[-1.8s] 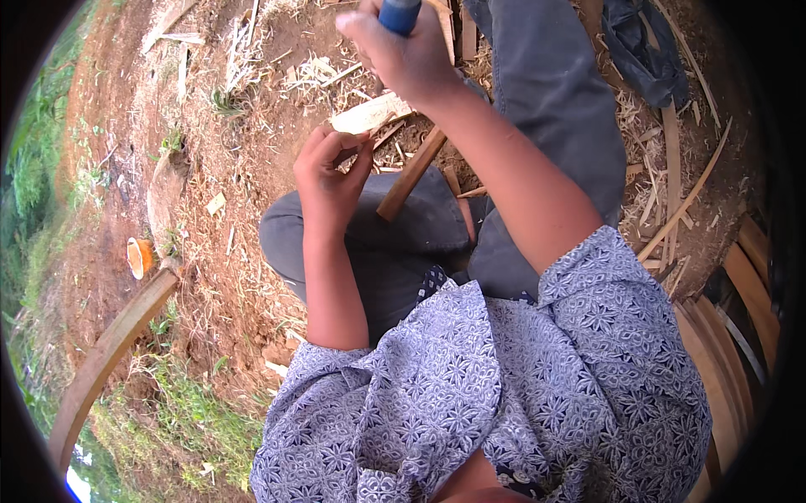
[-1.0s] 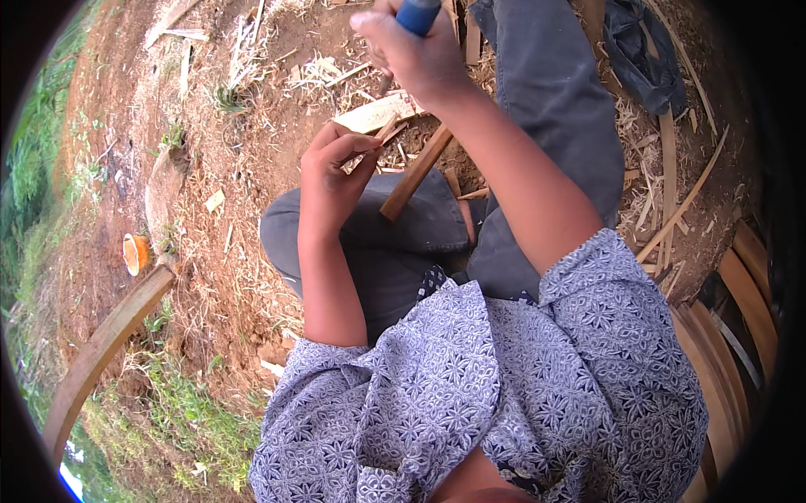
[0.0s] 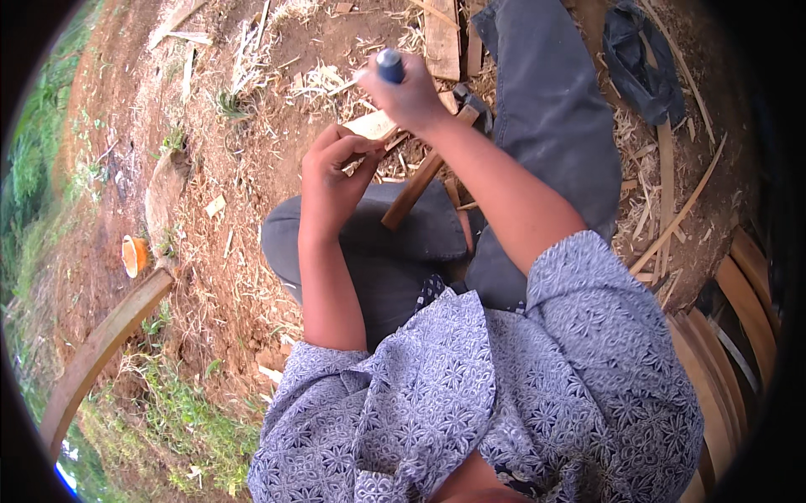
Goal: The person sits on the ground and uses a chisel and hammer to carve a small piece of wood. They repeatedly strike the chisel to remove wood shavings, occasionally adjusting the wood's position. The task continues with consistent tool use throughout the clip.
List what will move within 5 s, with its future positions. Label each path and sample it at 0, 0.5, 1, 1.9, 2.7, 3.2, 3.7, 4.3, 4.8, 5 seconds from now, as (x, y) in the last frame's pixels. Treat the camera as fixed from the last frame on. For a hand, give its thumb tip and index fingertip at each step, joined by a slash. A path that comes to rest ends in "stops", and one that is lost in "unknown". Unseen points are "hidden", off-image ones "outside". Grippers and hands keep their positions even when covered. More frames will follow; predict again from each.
blue-handled chisel: (390, 72) (407, 40) (425, 37) (397, 50) (410, 30) (395, 59) (417, 30) (395, 57) (404, 38) (384, 69)
left hand: (378, 152)/(380, 139) (377, 158)/(389, 142) (365, 151)/(373, 136) (364, 147)/(368, 131) (368, 154)/(372, 143) (371, 151)/(377, 139) (370, 158)/(371, 148) (366, 149)/(366, 138) (365, 149)/(363, 138) (364, 141)/(364, 128)
right hand: (356, 76)/(374, 88) (359, 50)/(380, 68) (384, 35)/(401, 58) (354, 51)/(375, 68) (350, 42)/(374, 63) (359, 58)/(376, 74) (358, 40)/(386, 63) (355, 59)/(373, 76) (345, 49)/(372, 70) (352, 73)/(367, 85)

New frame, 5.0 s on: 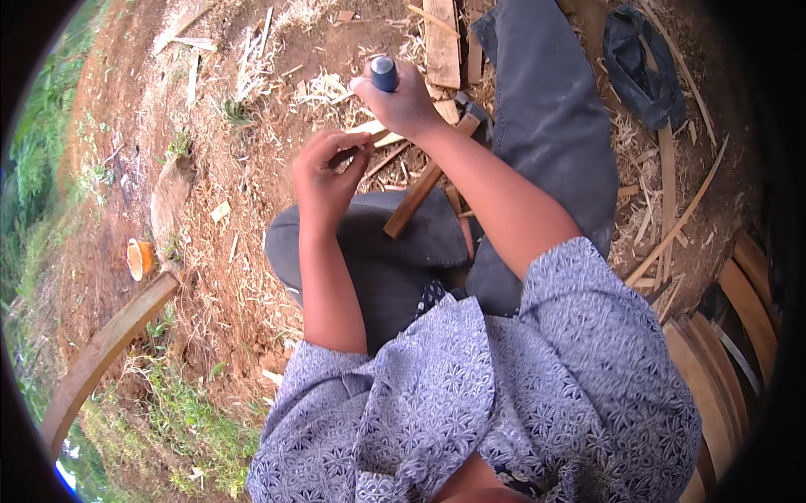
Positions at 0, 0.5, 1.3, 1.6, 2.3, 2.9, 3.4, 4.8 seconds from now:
blue-handled chisel: (384, 79) (408, 45) (409, 44) (408, 40) (405, 48) (410, 57) (412, 38) (402, 59)
left hand: (365, 150)/(365, 137) (364, 155)/(368, 141) (369, 156)/(373, 145) (367, 156)/(370, 143) (366, 159)/(376, 146) (366, 146)/(379, 132) (358, 152)/(365, 140) (356, 137)/(353, 124)
right hand: (353, 83)/(368, 95) (359, 56)/(382, 74) (347, 67)/(369, 84) (344, 58)/(370, 75) (353, 65)/(370, 83) (373, 60)/(387, 74) (351, 57)/(372, 75) (363, 67)/(380, 87)

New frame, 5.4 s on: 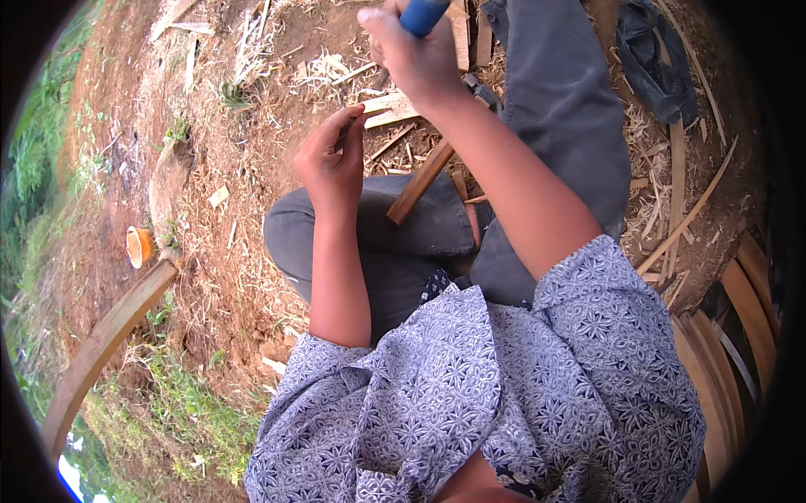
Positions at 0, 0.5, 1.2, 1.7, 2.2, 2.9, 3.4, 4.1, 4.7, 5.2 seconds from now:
blue-handled chisel: (421, 18) (394, 52) (398, 46) (405, 31) (397, 45) (401, 49) (410, 61) (439, 116) (415, 104) (411, 96)
small thin wooden stick: (374, 113) (354, 122) (368, 119) (364, 120) (369, 119) (376, 116) (361, 120) (394, 116) stops
left hand: (358, 120)/(355, 107) (330, 142)/(331, 126) (346, 137)/(351, 126) (341, 134)/(343, 125) (347, 134)/(351, 122) (354, 137)/(361, 123) (349, 127)/(341, 122) (362, 134)/(363, 127) stops
right hand: (362, 19)/(390, 49) (356, 59)/(374, 73) (359, 48)/(380, 70) (345, 41)/(372, 64) (356, 54)/(373, 71) (362, 52)/(382, 68) (390, 48)/(398, 40) (446, 127)/(431, 102) (430, 111)/(418, 95) (431, 89)/(433, 87)

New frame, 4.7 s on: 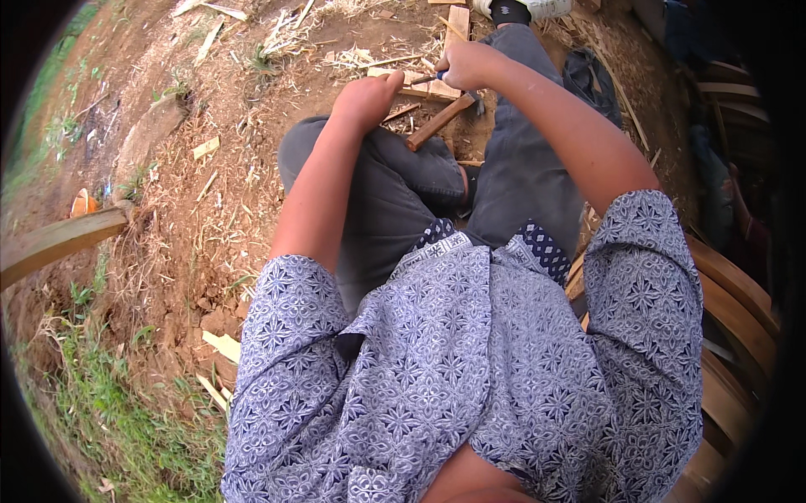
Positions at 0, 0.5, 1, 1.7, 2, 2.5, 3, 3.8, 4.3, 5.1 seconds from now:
blue-handled chisel: (437, 75) (428, 78) (431, 76) (427, 78) (415, 80) (451, 75) (433, 75) (450, 71) (461, 68) (417, 74)
small thin wooden stick: (413, 88) (414, 89) (410, 80) (404, 86) (407, 89) (409, 91) (407, 91) (402, 92) (395, 79) (399, 84)
left hand: (390, 90)/(389, 84) (391, 92)/(393, 86) (396, 81)/(387, 78) (390, 87)/(381, 85) (391, 90)/(382, 88) (389, 83)/(376, 84) (389, 83)/(375, 84) (385, 81)/(369, 86) stops
right hand: (449, 78)/(438, 73) (445, 74)/(444, 76) (454, 75)/(448, 71) (442, 77)/(437, 74) (425, 71)/(428, 68) (458, 71)/(453, 73) (457, 73)/(457, 70) (408, 72)/(406, 62) (467, 67)/(469, 71) (420, 61)/(428, 62)

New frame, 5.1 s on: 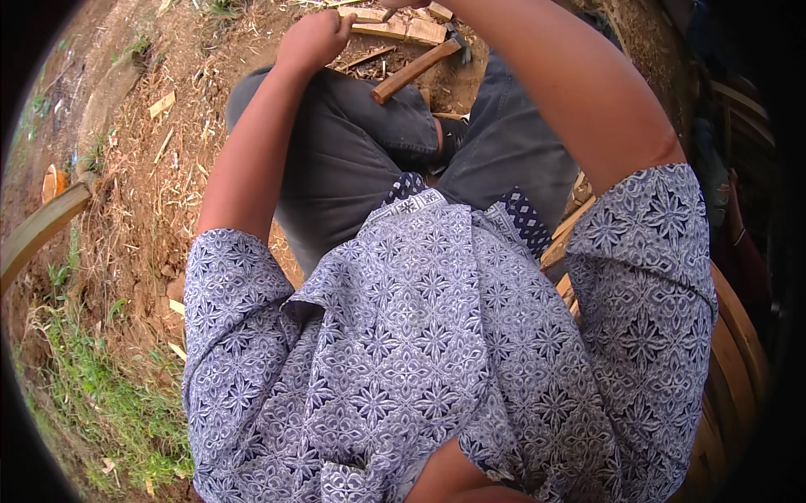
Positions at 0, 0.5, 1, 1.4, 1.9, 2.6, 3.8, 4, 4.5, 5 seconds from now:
blue-handled chisel: (389, 14) (390, 12) (399, 11) (392, 14) (388, 14) (407, 7) (443, 46) (448, 39) (440, 36) (443, 32)
small thin wooden stick: (368, 25) (373, 22) (373, 27) (372, 26) (369, 25) (371, 26) (355, 13) (354, 16) stops
left hand: (353, 17)/(332, 30) (355, 16)/(334, 27) (352, 15)/(334, 30) (354, 13)/(334, 30) (354, 14)/(331, 30) (353, 11)/(331, 27) (331, 2)/(328, 34) (334, 5)/(327, 36) (329, 5)/(320, 39) (331, 9)/(317, 38)
right hand: outside/(403, 2) outside/(409, 1) outside outside/(433, 1) (401, 0)/(414, 5) (433, 4)/(439, 4) (457, 54)/(451, 51) (452, 53)/(449, 47) (438, 49)/(445, 28) (434, 52)/(439, 25)

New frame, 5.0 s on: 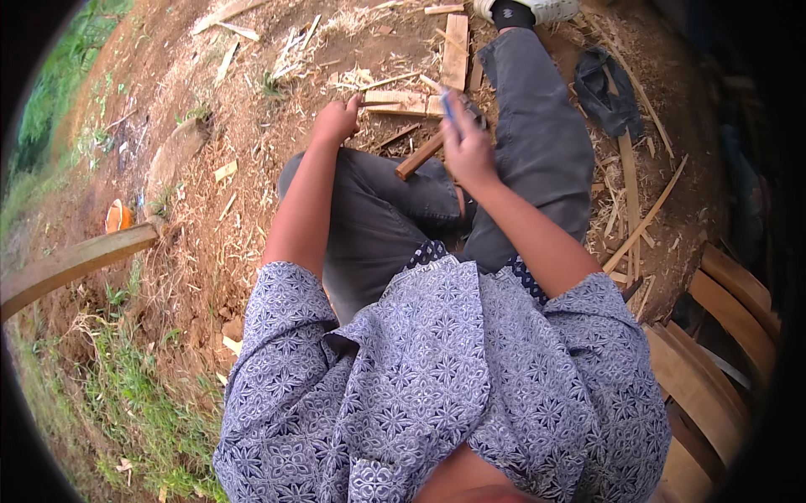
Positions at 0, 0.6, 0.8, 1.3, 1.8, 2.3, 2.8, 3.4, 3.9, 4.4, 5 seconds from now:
blue-handled chisel: (448, 109) (490, 160) (482, 168) (525, 239) (538, 253) (543, 249) (523, 232) (521, 130) (446, 73) (420, 70) (425, 72)
small thin wooden stick: (378, 103) (408, 128) hidden hidden hidden hidden hidden (406, 86) (405, 111) stops
wooden-handled claw hammer: (427, 150) (427, 150) (449, 134) (442, 134) (489, 108) (483, 132) (474, 149) (455, 161) stops
left hand: (362, 96)/(354, 120) (397, 118)/(390, 118) (421, 135)/(411, 131) (423, 126)/(423, 128) (437, 118)/(452, 115) (435, 147)/(449, 144) (460, 172)/(461, 171) (392, 98)/(391, 96) (391, 106)/(393, 99) stops
right hand: (443, 129)/(446, 104) (495, 175)/(482, 173) (492, 187)/(482, 187) (536, 269)/(515, 250) (554, 282)/(525, 252) (557, 280)/(528, 247) (532, 265)/(512, 237) (542, 157)/(548, 138) (459, 54)/(473, 53) (421, 52)/(443, 52) (426, 51)/(445, 50)

